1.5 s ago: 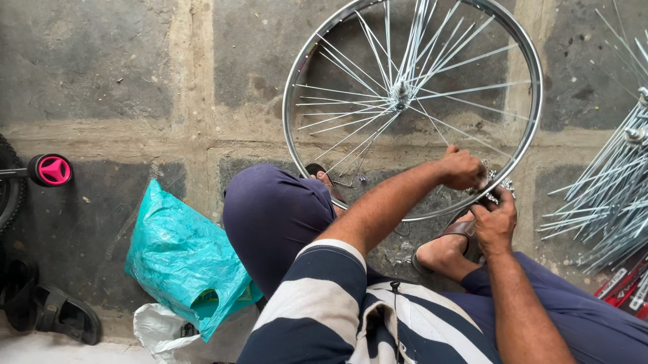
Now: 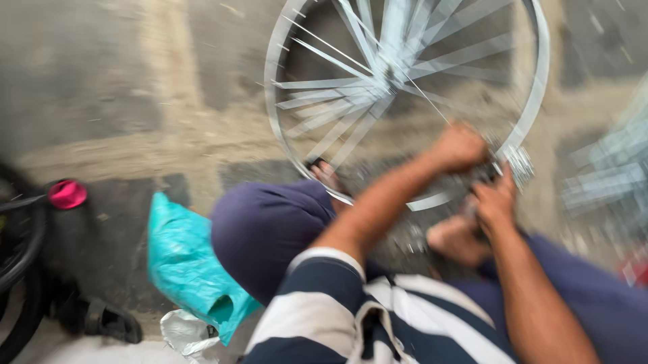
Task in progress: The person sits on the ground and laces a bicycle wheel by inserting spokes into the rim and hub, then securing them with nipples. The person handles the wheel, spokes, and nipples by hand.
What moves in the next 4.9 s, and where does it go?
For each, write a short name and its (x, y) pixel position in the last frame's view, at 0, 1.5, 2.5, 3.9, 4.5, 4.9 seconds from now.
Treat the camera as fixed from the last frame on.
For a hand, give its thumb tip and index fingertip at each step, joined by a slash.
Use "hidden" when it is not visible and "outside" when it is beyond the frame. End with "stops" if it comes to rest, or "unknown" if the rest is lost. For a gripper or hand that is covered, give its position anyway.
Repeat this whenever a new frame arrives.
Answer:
silver spoked bicycle wheel: (400, 76) (393, 68) (404, 68) stops
left hand: (490, 156)/(485, 145) (513, 71)/(515, 57) (489, 141)/(492, 132) (412, 86)/(412, 70) (404, 98)/(398, 98) (415, 99)/(415, 98)
right hand: (474, 186)/(500, 157) (542, 145)/(506, 145) (536, 136)/(503, 135) (532, 136)/(501, 139) (526, 136)/(505, 138) (526, 134)/(504, 136)

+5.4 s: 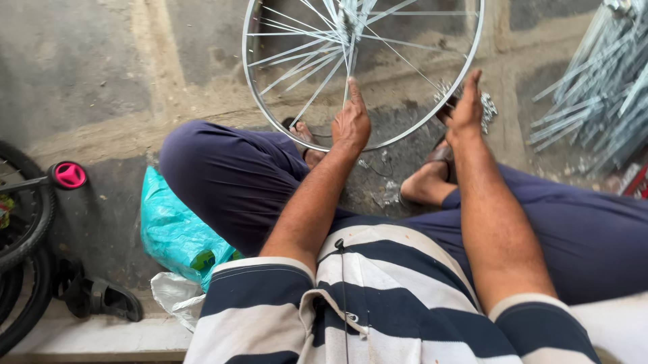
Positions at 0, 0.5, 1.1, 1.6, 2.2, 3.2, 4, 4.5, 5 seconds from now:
silver spoked bicycle wheel: (356, 28) (357, 29) (345, 31) (341, 30) (342, 29) (341, 36) (339, 41) (338, 52) (336, 55)
left hand: (355, 111)/(345, 77) (417, 113)/(414, 121) (413, 117)/(407, 124) (413, 116)/(408, 123) (416, 111)/(411, 118) (416, 108)/(413, 115) (418, 101)/(419, 111) (422, 99)/(421, 110) (423, 98)/(420, 111)
right hand: (480, 71)/(464, 75) (504, 72)/(482, 78) (439, 83)/(442, 82) (470, 85)/(468, 82) (493, 126)/(500, 121) (483, 142)/(489, 137) (500, 76)/(505, 76) (433, 122)/(436, 115) (434, 120)/(445, 108)

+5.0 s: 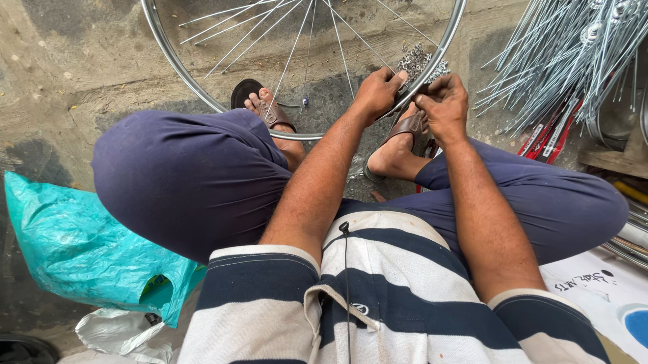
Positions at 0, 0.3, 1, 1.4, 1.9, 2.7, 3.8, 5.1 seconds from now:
silver spoked bicycle wheel: (304, 12) (303, 14) (305, 10) (305, 10) (306, 7) outside outside outside
right hand: (419, 98)/(433, 86) (414, 94)/(430, 85) (410, 95)/(412, 89) (410, 95)/(410, 89) (408, 98)/(408, 91) (410, 92)/(412, 87) (448, 75)/(454, 67) (445, 91)/(444, 87)

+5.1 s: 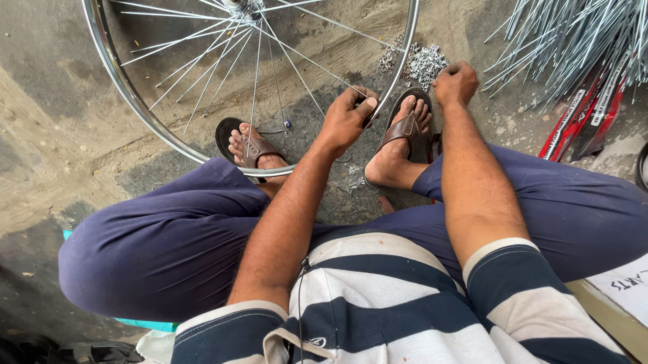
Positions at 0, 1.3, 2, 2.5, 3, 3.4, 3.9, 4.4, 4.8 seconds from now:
silver spoked bicycle wheel: (248, 20) (244, 23) (260, 5) (276, 9) (279, 12) (280, 22) (273, 25) (269, 13) (261, 8)
left hand: (376, 97)/(374, 98) (373, 103)/(365, 106) (385, 96)/(372, 99) (404, 86)/(400, 81) (405, 93)/(402, 85) (412, 99)/(411, 88) (412, 99)/(413, 95) (363, 79)/(357, 76) (362, 82)/(348, 72)
right hand: (446, 76)/(444, 73) (410, 51)/(408, 59) (416, 90)/(418, 87) (407, 99)/(406, 97) (415, 100)/(417, 90) (417, 99)/(426, 96) (416, 95)/(424, 90) (429, 105)/(432, 96) (411, 95)/(413, 89)

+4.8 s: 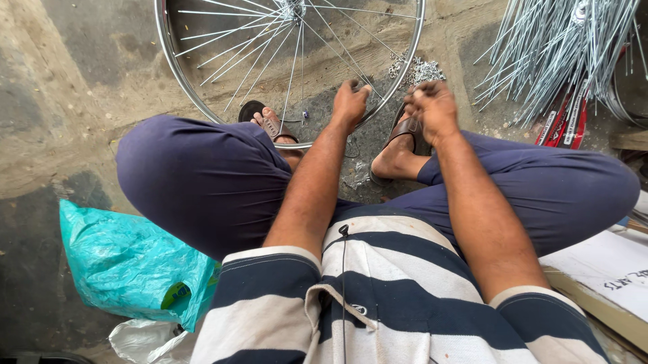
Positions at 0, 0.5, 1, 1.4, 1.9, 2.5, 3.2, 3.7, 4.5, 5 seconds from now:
silver spoked bicycle wheel: (291, 18) (288, 39) (292, 50) (293, 53) (291, 53) (291, 49) (287, 43) (288, 41) (274, 6) (274, 4)
left hand: (369, 87)/(356, 80) (372, 84)/(372, 88) (371, 88)/(373, 96) (383, 80)/(380, 90) (384, 80)/(379, 89) (383, 79)/(378, 90) (380, 77)/(380, 88) (383, 79)/(381, 90) (359, 78)/(354, 77) (372, 92)/(364, 81)
right hand: (412, 92)/(414, 88) (421, 67)/(425, 61) (440, 33)/(444, 27) (406, 98)/(410, 90) (392, 100)/(405, 89) (392, 96)/(405, 92) (390, 96)/(393, 90) (387, 95)/(392, 90) (379, 98)/(382, 92) (380, 99)/(384, 94)

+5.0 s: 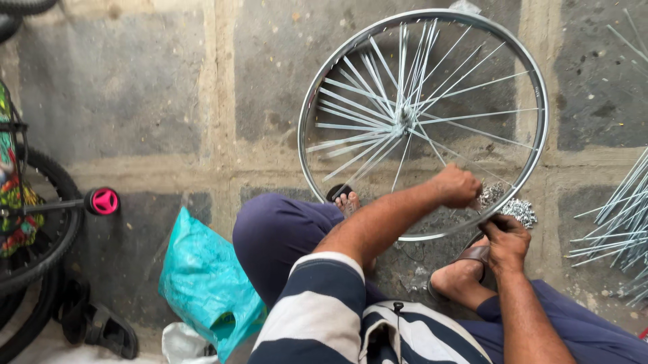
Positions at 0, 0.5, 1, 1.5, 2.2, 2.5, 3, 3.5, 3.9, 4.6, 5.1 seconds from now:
silver spoked bicycle wheel: (415, 121) (407, 132) (411, 130) (411, 134) (409, 145) (408, 147) (410, 143) (409, 143) (410, 143) (408, 129) (429, 127)
left hand: (479, 212)/(473, 199) (479, 216)/(483, 207) (483, 217)/(480, 217) (393, 49)/(390, 42) (335, 92)/(320, 93) (327, 93)/(320, 97) (328, 93)/(325, 88) (329, 90)/(328, 83) (331, 89)/(328, 82) (336, 58)/(328, 45) (491, 205)/(480, 199)
right hand: (484, 220)/(490, 217) (486, 220)/(490, 213) (486, 225)/(489, 221) (484, 230)/(486, 229) (490, 247)/(491, 245) (489, 247)/(491, 246) (487, 244)/(489, 240) (489, 245)/(491, 244) (490, 245)/(493, 243) (486, 223)/(490, 219) (499, 219)/(499, 213)

